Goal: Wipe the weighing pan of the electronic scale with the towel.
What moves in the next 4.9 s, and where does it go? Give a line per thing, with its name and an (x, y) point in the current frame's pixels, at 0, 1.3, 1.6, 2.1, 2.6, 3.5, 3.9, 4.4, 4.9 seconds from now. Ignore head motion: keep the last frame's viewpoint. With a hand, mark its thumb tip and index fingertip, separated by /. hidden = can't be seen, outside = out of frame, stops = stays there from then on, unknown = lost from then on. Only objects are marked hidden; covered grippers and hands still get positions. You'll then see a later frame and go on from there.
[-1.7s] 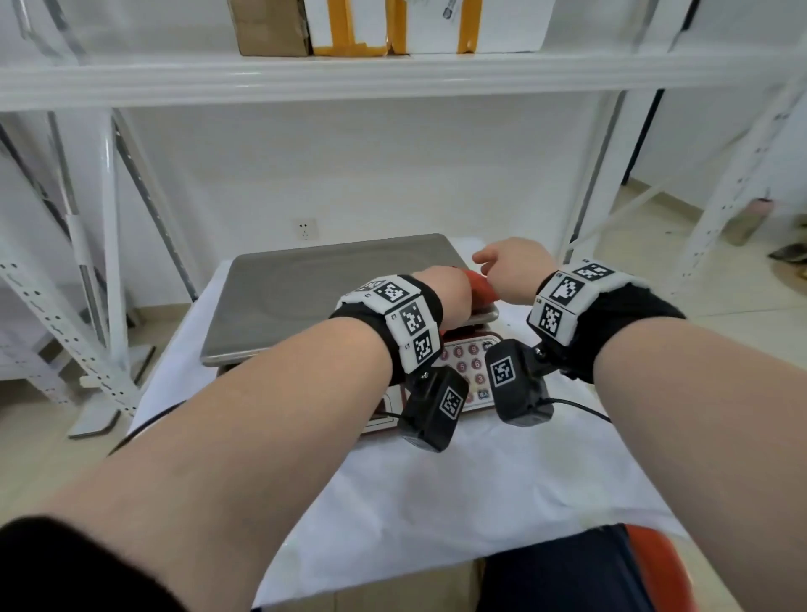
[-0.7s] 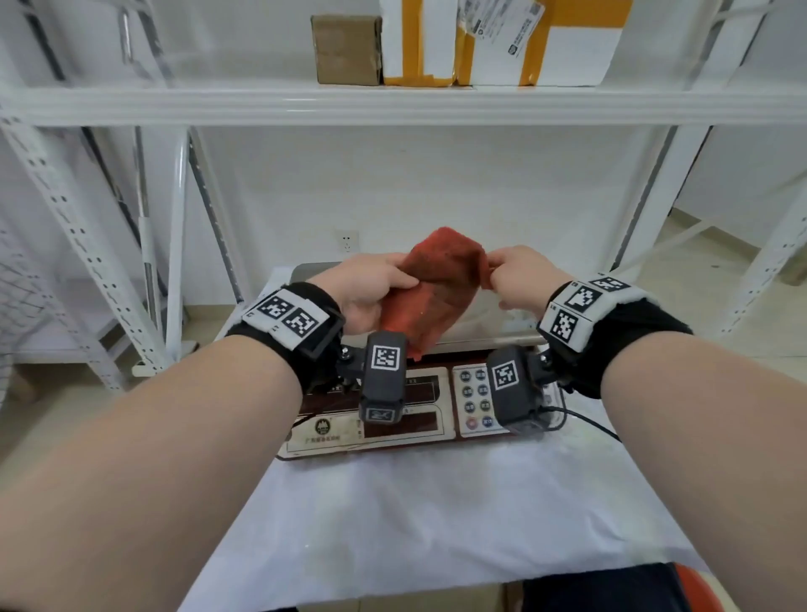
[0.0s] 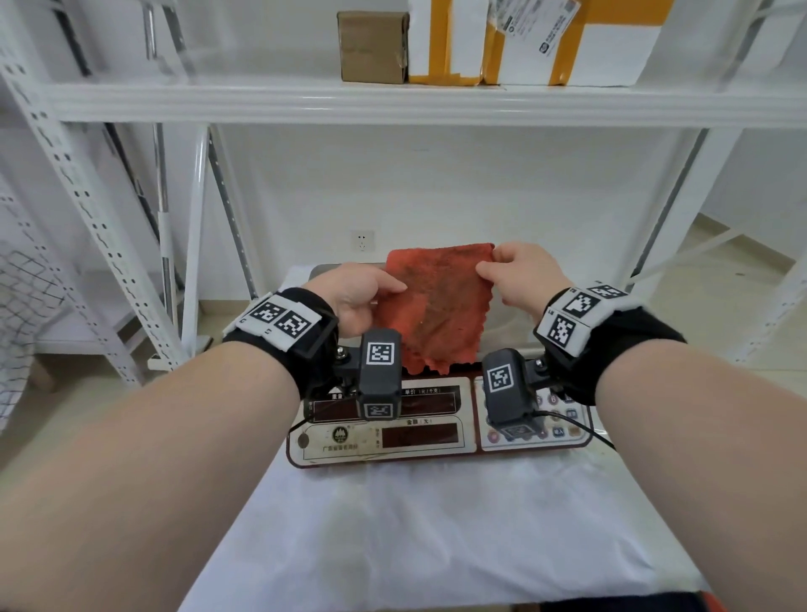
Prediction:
red-orange towel: (436, 305) (422, 229) (454, 277) (456, 326) (460, 300) (456, 273) (535, 256) (452, 310) (487, 304)
left hand: (401, 293)/(411, 286) (404, 182)/(424, 175) (441, 227)/(460, 225) (436, 293)/(433, 306) (454, 278)/(451, 287) (452, 252)/(459, 250) (416, 276)/(415, 277) (412, 293)/(414, 299) (363, 306)/(368, 306)
right hand: (478, 265)/(484, 277) (437, 208)/(415, 229) (461, 256)/(467, 272) (485, 297)/(498, 301) (473, 261)/(460, 267) (460, 256)/(458, 272) (534, 247)/(542, 245) (446, 317)/(444, 308) (491, 308)/(490, 301)

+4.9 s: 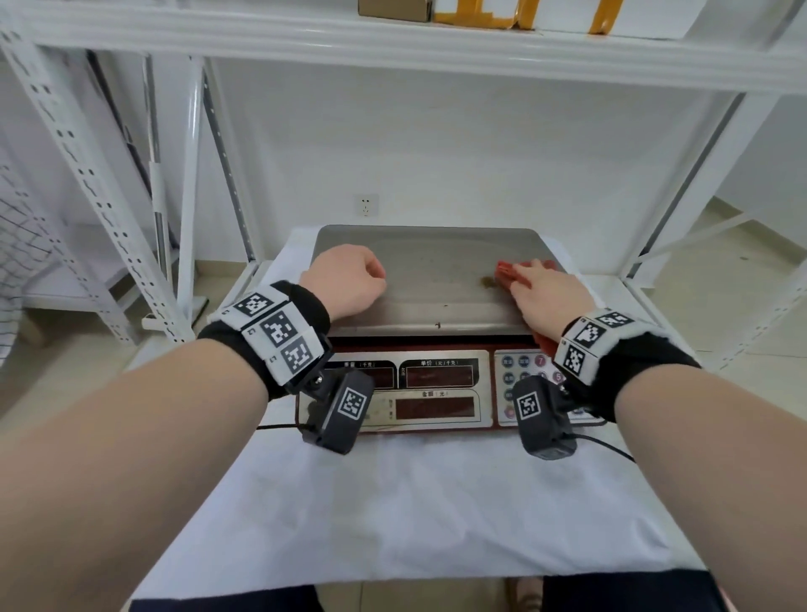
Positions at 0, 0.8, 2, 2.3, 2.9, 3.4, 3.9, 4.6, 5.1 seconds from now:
red-orange towel: (509, 275) (461, 327) (529, 282) (475, 287) (534, 286) (389, 285) (320, 313) (309, 329) (326, 338)
left hand: (380, 271)/(383, 271) (368, 277)/(381, 276) (356, 286)/(348, 272) (356, 285)/(346, 269) (360, 284)/(350, 267) (336, 273)/(336, 260) (292, 292)/(319, 277) (266, 304)/(294, 289) (283, 290)/(310, 270)
right hand: (514, 279)/(511, 272) (468, 322)/(432, 315) (540, 297)/(522, 279) (483, 293)/(464, 278) (545, 296)/(531, 281) (393, 296)/(385, 274) (297, 326)/(287, 318) (323, 336)/(283, 336) (341, 341)/(312, 355)

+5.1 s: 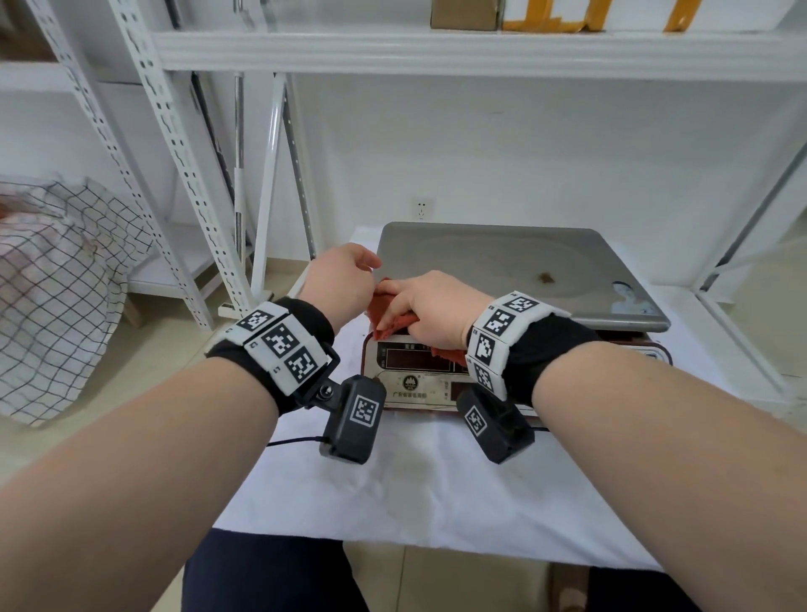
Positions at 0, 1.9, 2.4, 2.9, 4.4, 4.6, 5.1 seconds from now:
red-orange towel: (391, 318) hidden hidden (564, 245) (373, 265) (368, 283) (423, 329)
left hand: (355, 273)/(378, 258) (423, 238)/(440, 236) (432, 230)/(444, 230) (421, 218)/(434, 216) (336, 246)/(351, 239) (335, 254)/(351, 246) (361, 275)/(380, 265)

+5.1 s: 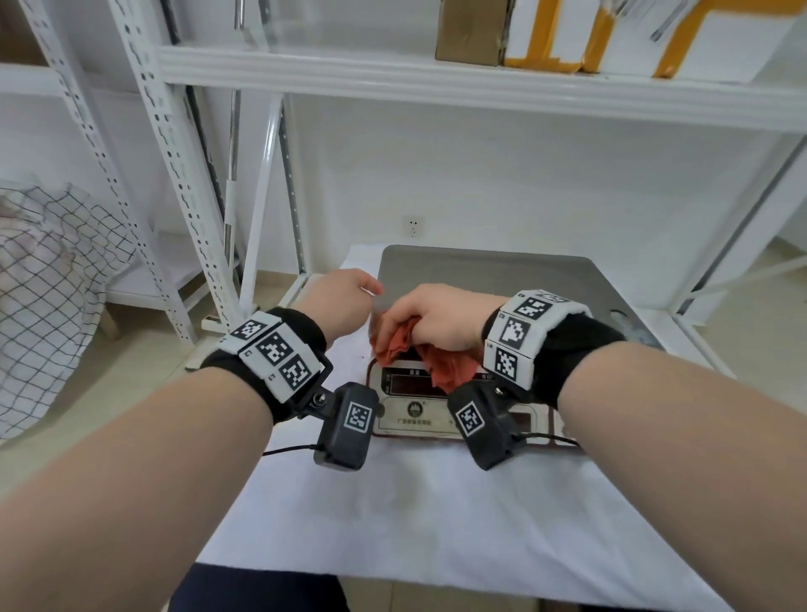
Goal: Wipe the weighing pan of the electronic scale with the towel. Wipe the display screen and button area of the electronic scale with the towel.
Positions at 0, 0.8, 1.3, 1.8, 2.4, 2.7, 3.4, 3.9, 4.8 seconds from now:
red-orange towel: (431, 356) (475, 326) (536, 400) (645, 409) (616, 379) (560, 428) (508, 456) (638, 410) (637, 433)
left hand: (367, 298)/(386, 289) (391, 314)/(419, 304) (416, 337)/(440, 322) (486, 397)/(463, 335) (480, 386)/(463, 338) (510, 365)/(535, 319) (480, 410)/(474, 411) (502, 378)/(494, 317) (495, 383)/(486, 328)
right hand: (428, 329)/(381, 345) (477, 329)/(442, 315) (521, 363)/(484, 346) (682, 378)/(678, 346) (635, 389)/(595, 363) (538, 385)/(522, 363) (484, 426)/(490, 410) (671, 371)/(658, 350) (679, 390)/(660, 360)

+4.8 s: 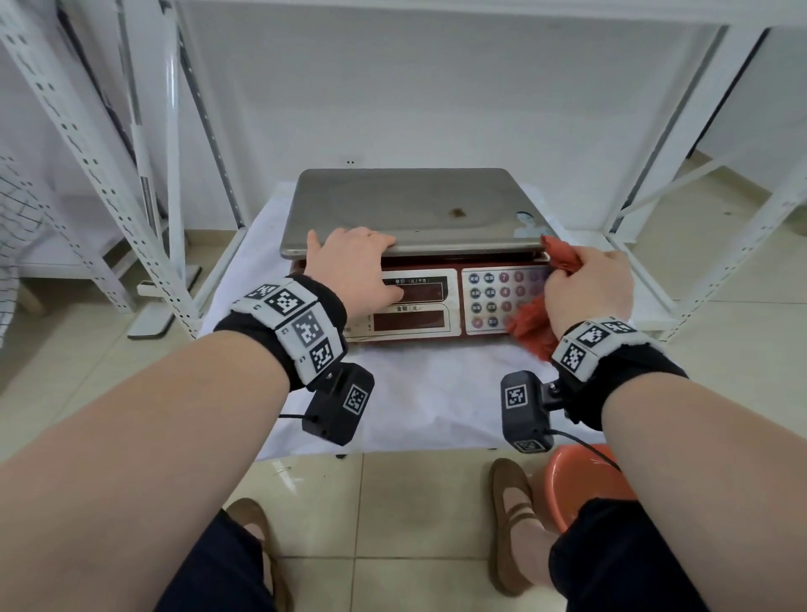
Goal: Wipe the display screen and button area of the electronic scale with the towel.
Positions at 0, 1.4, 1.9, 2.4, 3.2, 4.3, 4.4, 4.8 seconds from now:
red-orange towel: (537, 315) (481, 280) (499, 288) (509, 298) (514, 342) (478, 272) (456, 275) (475, 276)
left hand: (406, 285)/(396, 236) (405, 284)/(394, 239) (411, 289)/(394, 243) (413, 292)/(393, 245) (413, 297)/(395, 242) (396, 292)/(395, 241) (395, 292)/(395, 242) (386, 291)/(395, 243)
right hand: (567, 270)/(554, 248) (500, 286)/(484, 257) (521, 298)/(497, 264) (525, 307)/(524, 284) (535, 302)/(541, 283) (488, 286)/(485, 255) (465, 291)/(456, 260) (496, 292)/(477, 261)

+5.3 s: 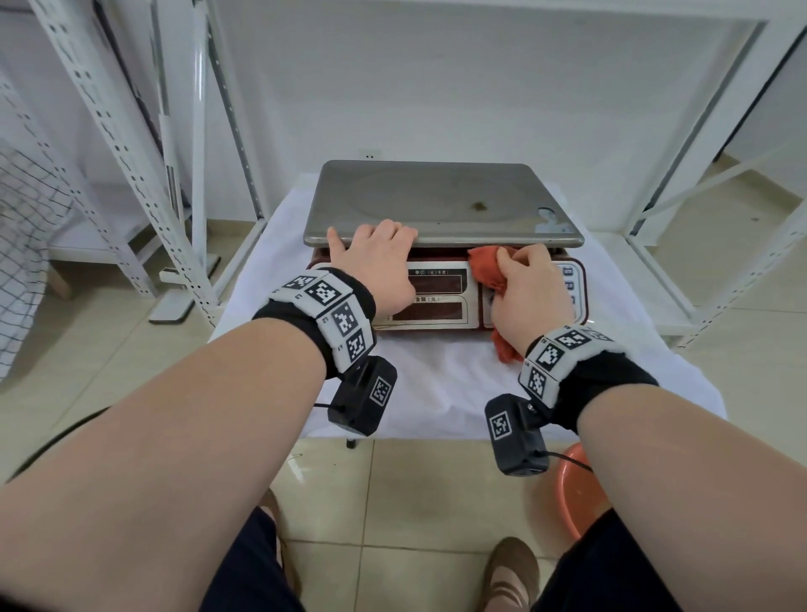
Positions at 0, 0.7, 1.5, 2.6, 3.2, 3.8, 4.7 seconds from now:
red-orange towel: (488, 270) (446, 292) (448, 302) (487, 328) (519, 314) (565, 310) (506, 294)
left hand: (403, 281)/(415, 235) (399, 280)/(415, 232) (398, 281)/(414, 233) (400, 285)/(413, 232) (400, 287)/(414, 231) (401, 286)/(413, 230) (394, 305)/(391, 218)
right hand: (502, 290)/(493, 256) (467, 295)/(443, 273) (466, 301)/(447, 287) (500, 320)/(468, 306) (535, 307)/(499, 296) (585, 306)/(567, 284) (516, 280)/(506, 251)

